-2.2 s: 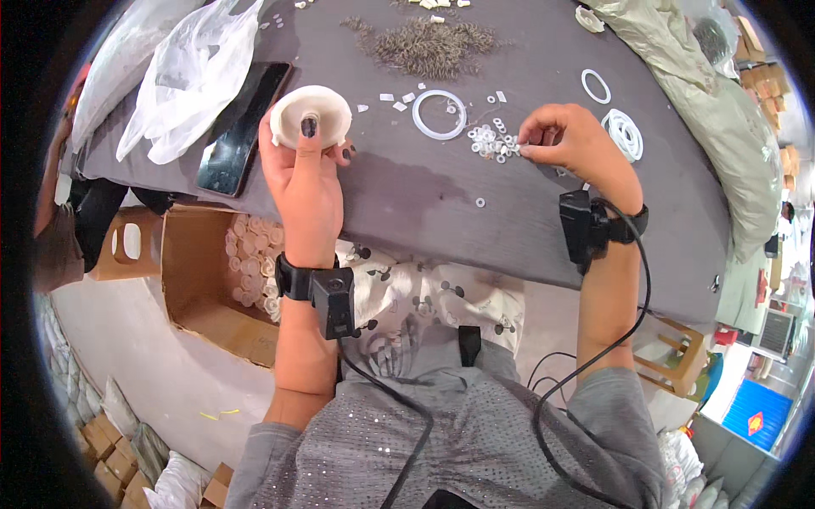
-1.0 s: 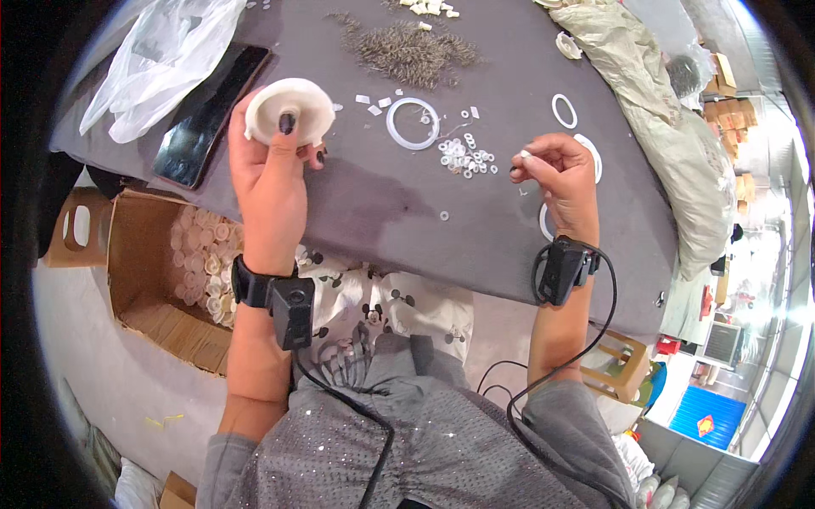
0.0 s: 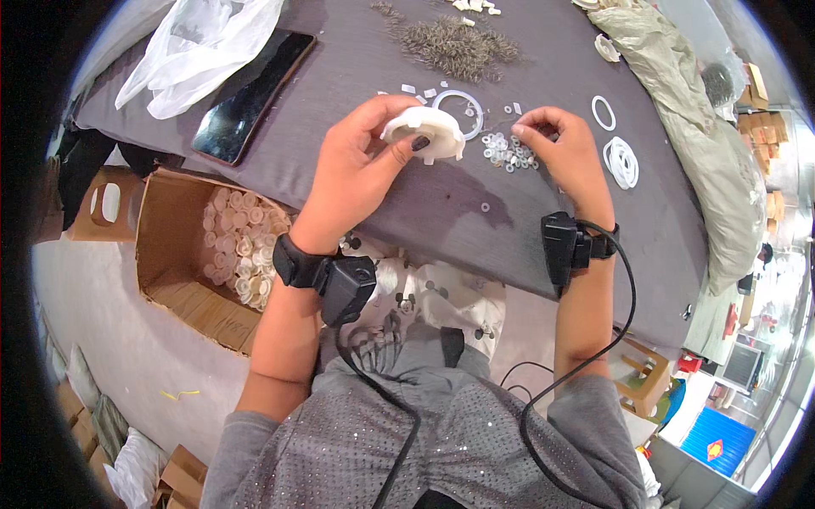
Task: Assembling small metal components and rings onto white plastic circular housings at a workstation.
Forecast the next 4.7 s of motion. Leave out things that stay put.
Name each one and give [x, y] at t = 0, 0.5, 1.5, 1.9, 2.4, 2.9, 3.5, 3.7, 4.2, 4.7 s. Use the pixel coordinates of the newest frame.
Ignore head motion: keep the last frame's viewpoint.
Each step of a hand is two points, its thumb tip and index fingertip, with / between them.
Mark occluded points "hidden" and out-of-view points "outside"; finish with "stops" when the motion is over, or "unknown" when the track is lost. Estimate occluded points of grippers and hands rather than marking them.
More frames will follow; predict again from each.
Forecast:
white circular plastic housing: [424, 132] [472, 202] [492, 240] [493, 239] [490, 235] [485, 192] [408, 147] [298, 215] hidden hidden
small white washer: [525, 150] [497, 150] [498, 222] [498, 226] [493, 225] hidden hidden hidden hidden hidden
left hand: [422, 137]/[419, 107] [444, 188]/[478, 179] [477, 243]/[509, 234] [473, 250]/[508, 240] [476, 253]/[507, 243] [462, 196]/[492, 168] [403, 144]/[414, 121] [297, 208]/[310, 181] [195, 226]/[196, 224] [469, 7]/[453, 5]
right hand: [520, 132]/[524, 130] [509, 153]/[501, 139] [506, 229]/[508, 214] [515, 232]/[519, 219] [524, 226]/[521, 214] [526, 198]/[508, 169] [533, 124]/[519, 117] [553, 118]/[539, 115] [550, 112]/[542, 117] [565, 109]/[562, 116]

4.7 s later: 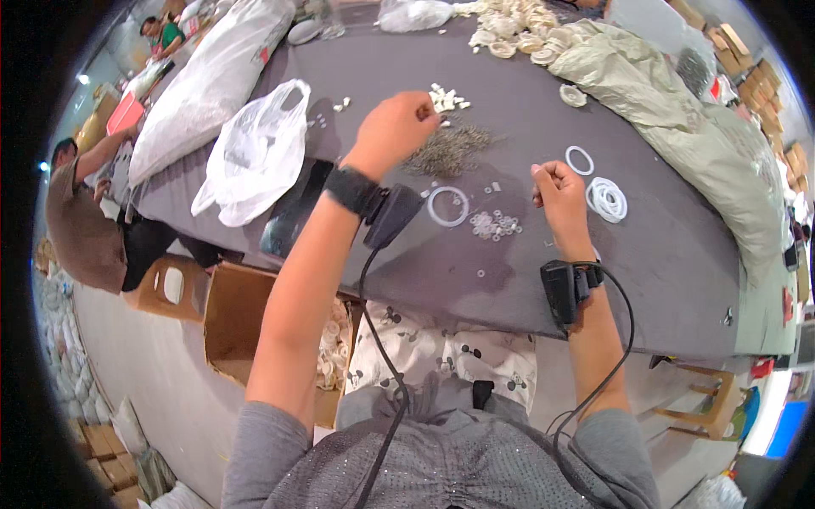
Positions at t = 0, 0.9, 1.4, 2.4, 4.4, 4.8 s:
white circular plastic housing: [573, 95] [568, 94] [579, 136] [431, 204] [397, 194] [392, 192]
small white plastic plug: hidden hidden hidden [471, 108] [489, 170] [479, 176]
left hand: [433, 115]/[422, 117] [566, 118]/[567, 101] [574, 117]/[568, 130] [436, 210]/[431, 200] [394, 194]/[399, 182] [389, 193]/[395, 180]
right hand: [534, 173]/[535, 179] [600, 180]/[618, 174] [600, 165]/[609, 158] [468, 112]/[468, 104] [466, 172]/[473, 164] [455, 185]/[462, 171]

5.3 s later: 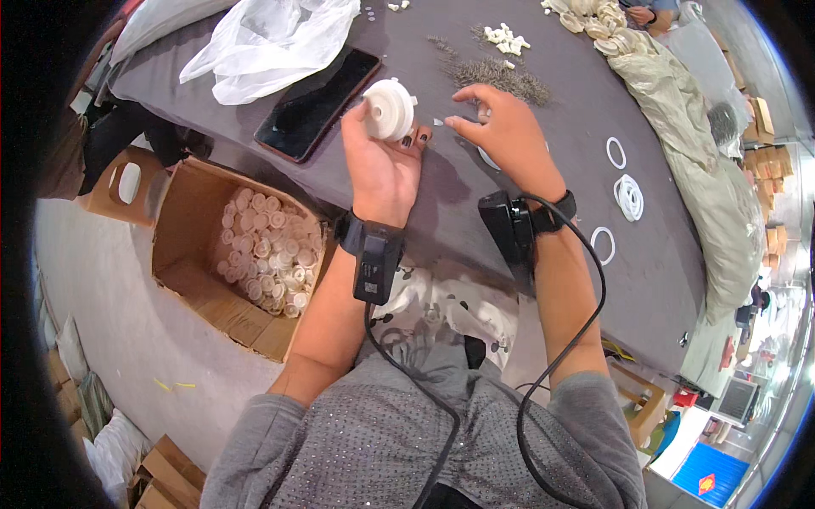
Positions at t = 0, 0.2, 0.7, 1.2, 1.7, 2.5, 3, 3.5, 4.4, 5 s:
white circular plastic housing: [388, 111] [357, 128] [395, 101] [385, 104] [408, 118] [439, 125] [439, 128] [434, 127] [434, 124] [442, 129]
small white plastic plug: [484, 115] [449, 113] [456, 120] hidden hidden [488, 127] [487, 134] [512, 118] [478, 129] [466, 132]
left hand: [360, 104]/[389, 92] [325, 113]/[355, 112] [367, 96]/[388, 86] [382, 119]/[381, 88] [382, 113]/[399, 73] [432, 141]/[448, 96] [435, 138]/[449, 101] [431, 130]/[442, 100] [437, 133]/[435, 99] [441, 136]/[445, 102]
right hand: [453, 125]/[465, 103] [421, 126]/[429, 104] [425, 128]/[437, 117] [421, 186]/[436, 163] [464, 139]/[458, 142] [442, 128]/[455, 120] [451, 147]/[447, 128] [507, 121]/[487, 104] [480, 134]/[476, 120] [465, 137]/[470, 118]

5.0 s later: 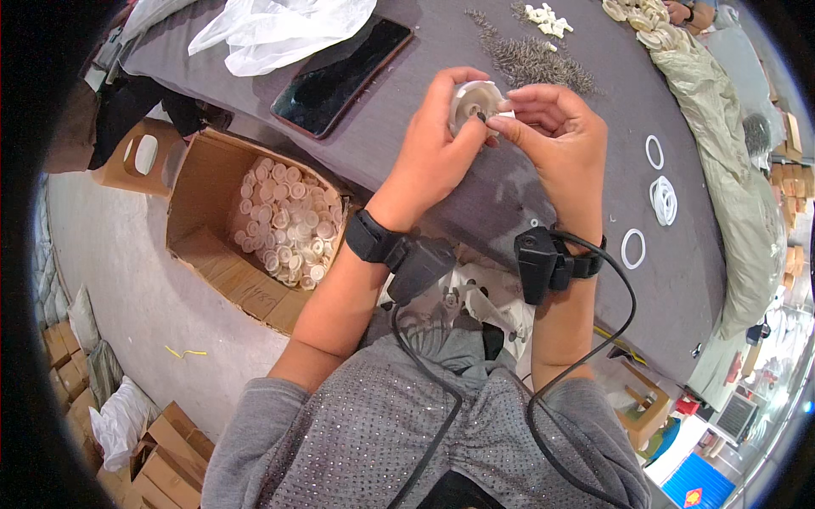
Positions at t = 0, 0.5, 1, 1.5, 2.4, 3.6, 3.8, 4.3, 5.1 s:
white circular plastic housing: [478, 109] [473, 108] [480, 108] [481, 107] [483, 109] [477, 117] [478, 135] [455, 175] [448, 180]
small white plastic plug: [504, 116] [491, 107] [490, 116] [485, 113] hidden hidden hidden hidden hidden
small white washer: hidden hidden hidden hidden hidden hidden [576, 118] [478, 155] [471, 165]
left hand: [476, 117]/[482, 81] [475, 114]/[482, 79] [470, 116]/[486, 80] [493, 124]/[492, 88] [482, 107]/[484, 98] [473, 114]/[483, 80] [473, 134]/[491, 98] [450, 171]/[471, 128] [451, 180]/[450, 138]
right hand: [503, 121]/[510, 101] [506, 118]/[503, 94] [497, 130]/[499, 116] [500, 121]/[495, 114] [508, 118]/[511, 99] [584, 143]/[587, 139] [578, 128]/[578, 125] [492, 166]/[483, 158] [486, 181]/[488, 168]

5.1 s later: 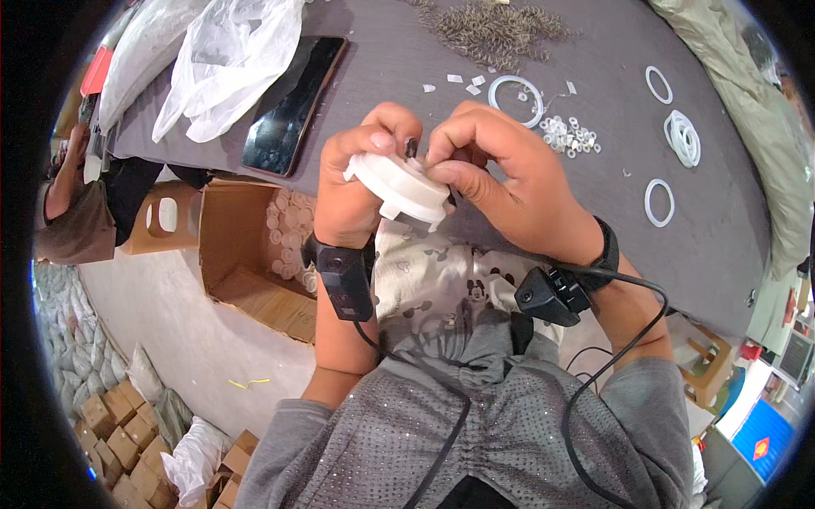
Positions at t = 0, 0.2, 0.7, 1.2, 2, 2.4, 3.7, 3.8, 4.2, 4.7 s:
white circular plastic housing: [399, 188] [396, 184] [356, 190] hidden hidden hidden hidden hidden hidden hidden
small metal spring: hidden hidden hidden hidden hidden hidden [491, 9] [488, 7] [517, 37] hidden
left hand: [408, 184]/[379, 146] [401, 182]/[375, 133] [352, 196]/[363, 150] [280, 235]/[273, 222] [469, 34]/[468, 21] [473, 22]/[472, 9] [484, 12]/[487, 6] [476, 8]/[481, 2] [508, 37]/[513, 24] [474, 22]/[469, 10]
right hand: [438, 177]/[437, 161] [438, 178]/[436, 170] [509, 84]/[493, 109] [580, 36]/[571, 47] [566, 49]/[562, 51] [561, 50]/[557, 52] [605, 47]/[600, 40] [596, 70]/[596, 69] [564, 66]/[566, 61] [664, 43]/[664, 42]

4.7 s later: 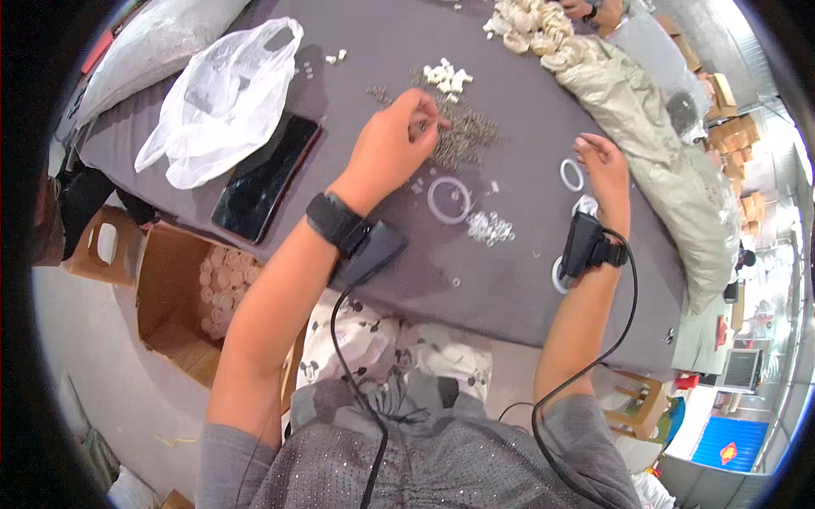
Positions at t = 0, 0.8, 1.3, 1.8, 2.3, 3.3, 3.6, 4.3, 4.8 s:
small white plastic plug: hidden [484, 83] [479, 137] [479, 157] [469, 152] [484, 144] [484, 145] [485, 168] [475, 157]
small metal spring: hidden hidden [465, 136] [462, 143] [459, 151] [468, 142] [470, 142] [475, 167] [466, 156]
left hand: [429, 129]/[427, 117] [436, 127]/[436, 115] [459, 144]/[468, 129] [467, 164]/[456, 156] [473, 175]/[449, 153] [461, 151]/[473, 134] [459, 154]/[463, 140] [473, 173]/[463, 166] [469, 169]/[462, 155]
right hand: [581, 142]/[582, 139] [481, 88]/[489, 89] [493, 136]/[483, 131] [488, 149]/[479, 149] [480, 148]/[475, 143] [498, 142]/[488, 136] [496, 143]/[489, 137] [496, 160]/[488, 157] [510, 138]/[503, 139]

